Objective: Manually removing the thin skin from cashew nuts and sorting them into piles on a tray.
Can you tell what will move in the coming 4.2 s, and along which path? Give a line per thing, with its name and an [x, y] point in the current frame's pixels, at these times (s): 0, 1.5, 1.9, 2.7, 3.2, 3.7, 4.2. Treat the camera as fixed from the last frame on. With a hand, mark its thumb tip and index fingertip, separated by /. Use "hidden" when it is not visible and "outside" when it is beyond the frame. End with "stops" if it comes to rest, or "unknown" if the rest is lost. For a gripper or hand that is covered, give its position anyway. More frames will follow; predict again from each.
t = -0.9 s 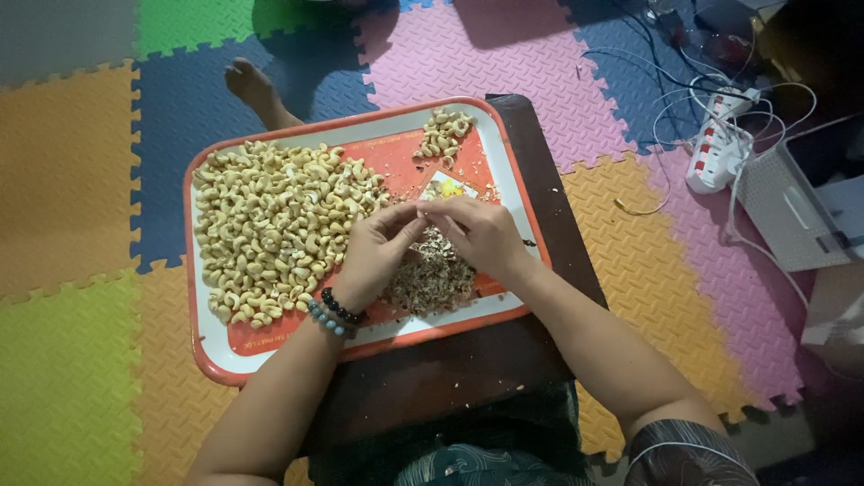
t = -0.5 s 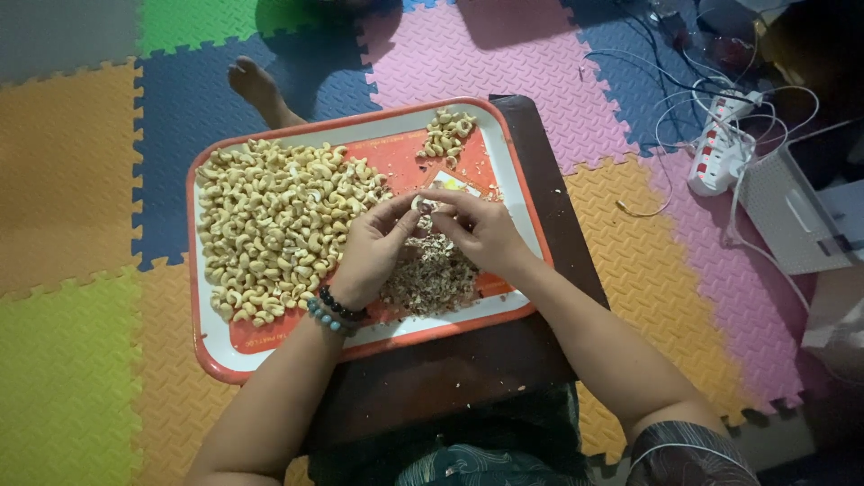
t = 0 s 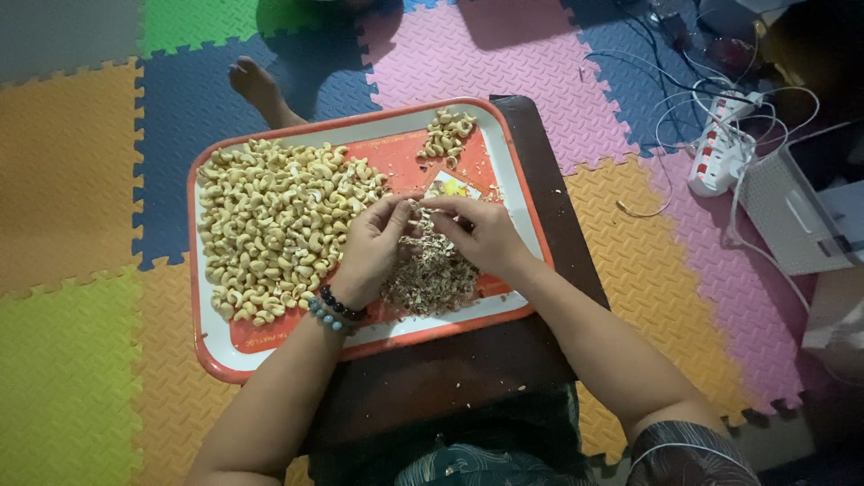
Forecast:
small black-handled peeling knife: [464, 223] [525, 233] [520, 242] [463, 229] [532, 246] [457, 218] [488, 186]
pale cashew nut: [414, 205] [411, 212] [412, 215] [414, 212] [411, 200] [409, 187] [409, 187]
left hand: [405, 201]/[418, 197] [405, 202]/[420, 219] [403, 200]/[418, 217] [403, 198]/[417, 212] [386, 193]/[377, 174] [425, 235]/[425, 210] [424, 233]/[422, 213]
right hand: [436, 212]/[423, 198] [432, 217]/[415, 207] [429, 217]/[416, 203] [433, 218]/[422, 199] [443, 213]/[433, 196] [441, 224]/[432, 202] [466, 192]/[465, 157]

